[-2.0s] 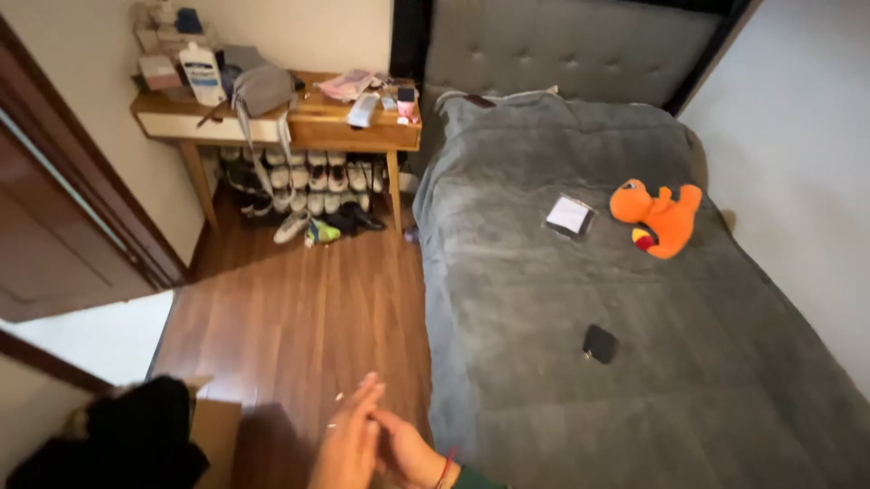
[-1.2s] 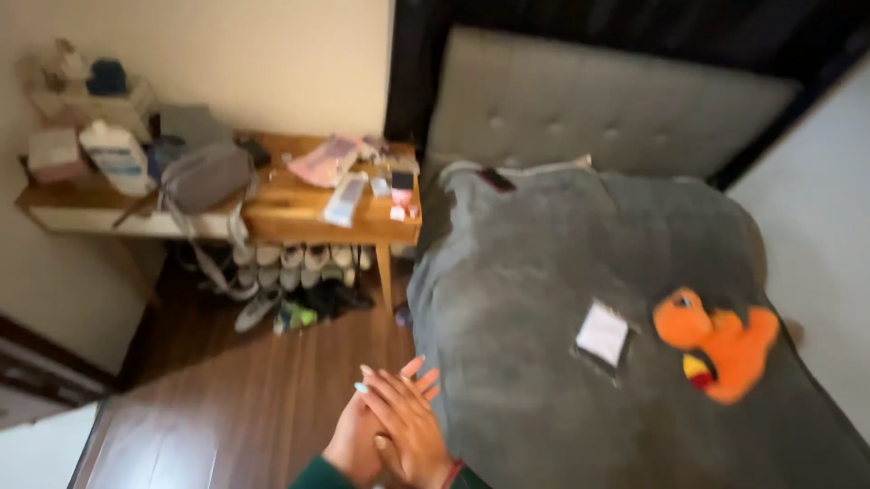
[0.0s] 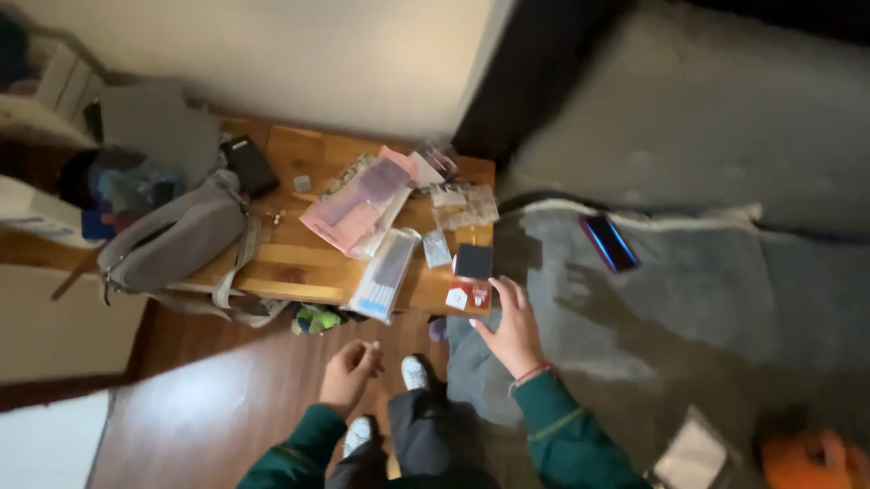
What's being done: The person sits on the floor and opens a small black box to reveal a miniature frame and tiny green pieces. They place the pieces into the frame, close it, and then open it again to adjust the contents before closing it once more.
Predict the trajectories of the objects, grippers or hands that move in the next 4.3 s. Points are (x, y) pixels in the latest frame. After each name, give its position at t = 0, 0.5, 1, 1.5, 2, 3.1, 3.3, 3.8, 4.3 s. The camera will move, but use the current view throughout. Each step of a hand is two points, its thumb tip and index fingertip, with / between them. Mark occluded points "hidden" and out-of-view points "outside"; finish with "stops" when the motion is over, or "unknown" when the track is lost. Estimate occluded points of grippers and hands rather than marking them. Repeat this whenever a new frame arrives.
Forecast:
small black box sleeve: (473, 261) (476, 277) (482, 272) (518, 278) (560, 359) (628, 455) (627, 449) (605, 438) (623, 463)
left hand: (374, 348)/(378, 359) (311, 203)/(308, 192) (314, 196)/(313, 185) (400, 222)/(400, 217) (549, 366)/(539, 351) (606, 440)/(599, 434) (607, 433)/(599, 428) (576, 425)/(572, 423) (610, 469)/(601, 441)
right hand: (476, 320)/(493, 279) (478, 298)/(480, 252) (482, 295)/(487, 253) (514, 300)/(523, 263) (552, 373)/(559, 339) (626, 442)/(626, 426) (622, 437)/(613, 433) (622, 445)/(613, 442) (628, 449)/(615, 439)

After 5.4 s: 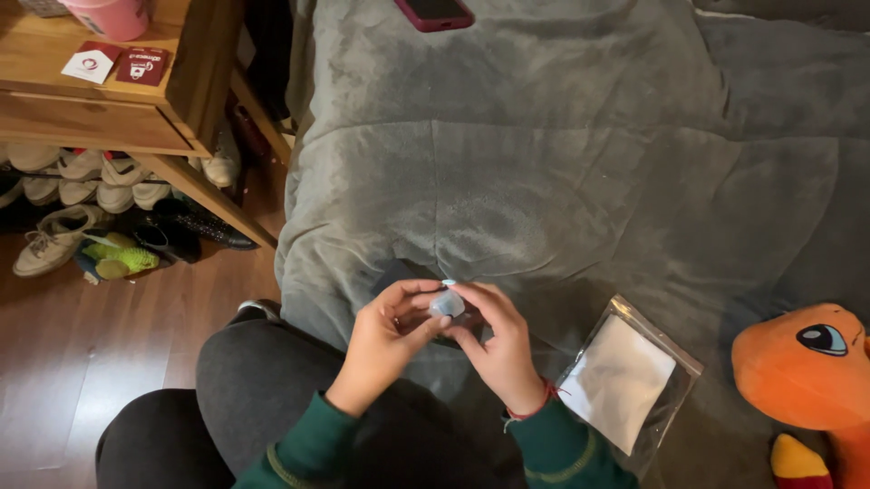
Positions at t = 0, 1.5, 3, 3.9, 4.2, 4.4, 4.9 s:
tiny clear plastic case: (446, 304) (458, 296) (447, 290) (460, 298) (450, 296) (429, 291) (423, 301)
left hand: (441, 320)/(439, 284) (445, 307)/(451, 286) (435, 299)/(434, 274) (451, 314)/(459, 282) (430, 293)/(438, 274) (404, 273)/(412, 272) (410, 284)/(418, 297)
right hand: (448, 325)/(453, 283) (459, 306)/(459, 278) (456, 300)/(447, 271) (467, 308)/(465, 274) (462, 312)/(459, 277) (450, 307)/(453, 284) (449, 323)/(441, 310)

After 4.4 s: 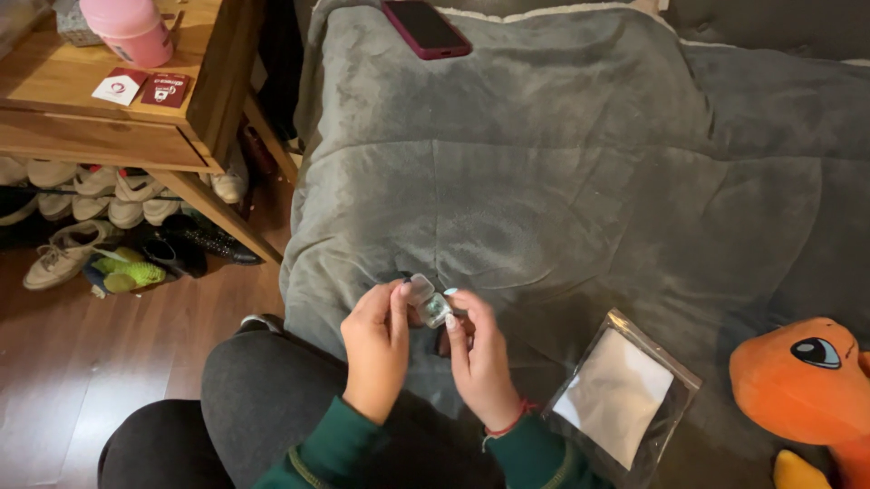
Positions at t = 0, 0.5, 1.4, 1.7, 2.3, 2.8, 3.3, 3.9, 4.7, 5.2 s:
black hinged miniature frame: (442, 342) (442, 342) (442, 342) (442, 342) (442, 342) (442, 342) (436, 323) hidden hidden hidden
tiny clear plastic case: (428, 302) (422, 312) (425, 317) (420, 353) (412, 353) stops
tiny bag of green pieces: (435, 311) (442, 317) (454, 328) (462, 334) (465, 320) (429, 334) (394, 347) (394, 347) hidden hidden
tiny bag of green pieces: hidden hidden hidden hidden hidden (399, 329) (373, 337) hidden hidden hidden
left hand: (405, 284)/(412, 284) (411, 296)/(418, 309) (407, 300)/(415, 312) (411, 335)/(406, 345) (427, 340)/(417, 337) (393, 327)/(392, 320) (386, 337)/(376, 323) (246, 312)/(257, 250) (173, 315)/(199, 272) (182, 334)/(212, 288)
right hand: (450, 319)/(452, 296) (449, 334)/(441, 321) (463, 330)/(465, 319) (473, 339)/(475, 335) (476, 323)/(477, 320) (430, 325)/(434, 301) (456, 355)/(462, 303) (275, 333)/(257, 226) (179, 333)/(164, 243) (193, 349)/(176, 279)

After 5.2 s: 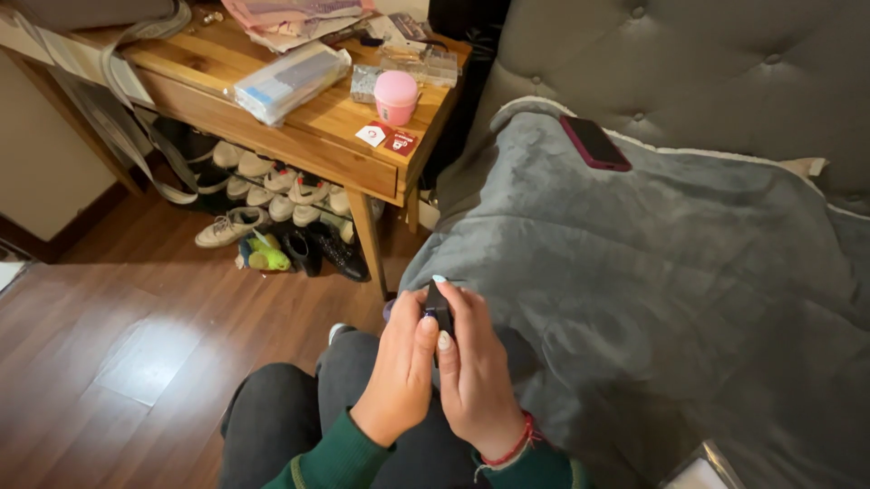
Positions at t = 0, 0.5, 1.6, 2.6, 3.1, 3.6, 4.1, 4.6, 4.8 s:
black hinged miniature frame: (436, 307) (472, 321) (468, 320) (462, 345) (459, 321) (460, 326) (464, 326) (571, 413) (589, 432)
left hand: (430, 319)/(438, 295) (459, 359)/(430, 280) (449, 346)/(456, 290) (454, 388)/(454, 298) (445, 342)/(447, 293) (450, 341)/(454, 301) (456, 342)/(456, 311) (560, 418)/(566, 399) (577, 435)/(583, 421)
right hand: (444, 332)/(445, 282) (497, 317)/(476, 281) (467, 346)/(477, 294) (466, 348)/(458, 304) (457, 346)/(462, 299) (461, 343)/(457, 305) (468, 344)/(471, 305) (566, 430)/(561, 404) (577, 446)/(572, 427)

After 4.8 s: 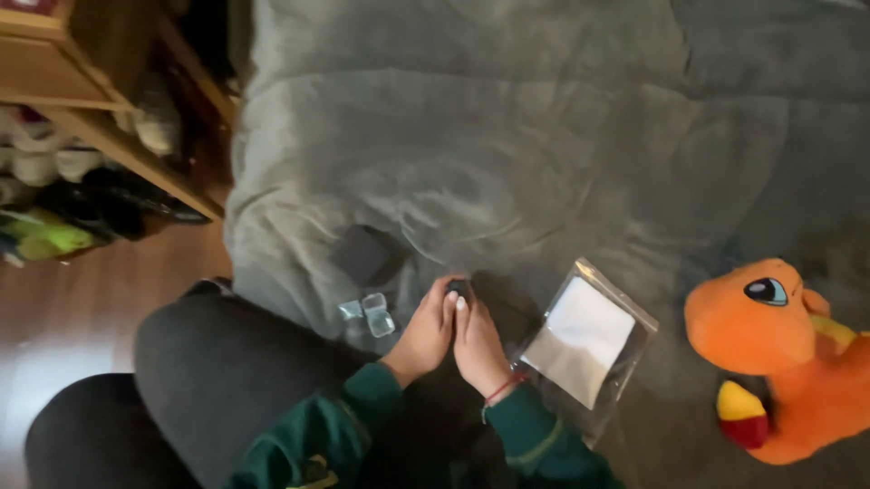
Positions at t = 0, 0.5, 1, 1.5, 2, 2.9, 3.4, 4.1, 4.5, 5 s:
black hinged miniature frame: (458, 289) (453, 296) (460, 292) (448, 290) (437, 287) stops
tiny bag of green pieces: (359, 328) (359, 328) (359, 328) (378, 329) (387, 330) (404, 332) (418, 315) stops
left hand: (454, 294)/(460, 276) (433, 288)/(445, 278) (426, 285)/(425, 276) (367, 298)/(366, 288) (378, 340)/(374, 337) (399, 336)/(397, 323) (405, 323)/(411, 313) (408, 326)/(418, 310) (408, 325)/(418, 309) unknown
right hand: (461, 303)/(457, 284) (474, 298)/(476, 279) (497, 291)/(485, 278) (465, 292)/(481, 262) (384, 338)/(396, 325) (413, 328)/(412, 308) (423, 311)/(433, 300) stops

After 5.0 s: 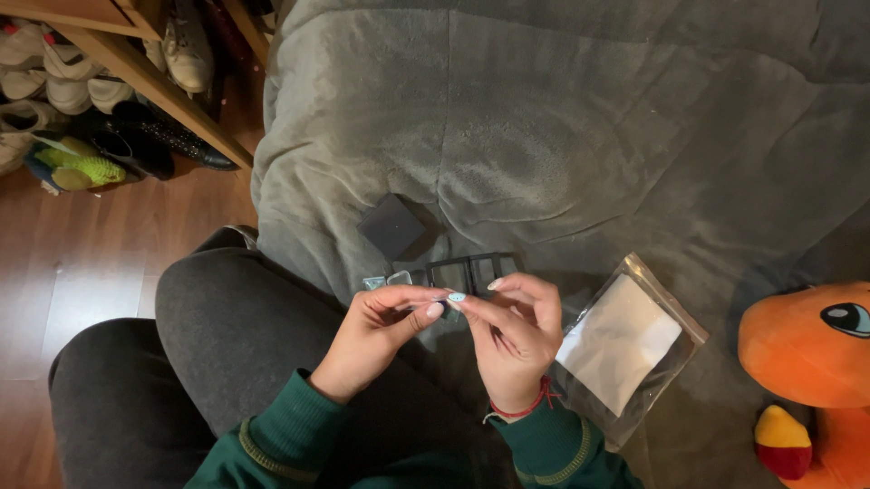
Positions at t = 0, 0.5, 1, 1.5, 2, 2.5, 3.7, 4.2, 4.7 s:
tiny bag of green pieces: (439, 302) (438, 302) (442, 299) (440, 289) (365, 166) (331, 169) (521, 468) (473, 379) (448, 334)
right hand: (456, 301)/(464, 294) (459, 301)/(463, 297) (466, 299)/(460, 297) (458, 282)/(455, 281) (369, 128)/(357, 121) (324, 112)/(318, 101) (567, 488)/outside (512, 402)/(507, 402) (474, 353)/(472, 349)

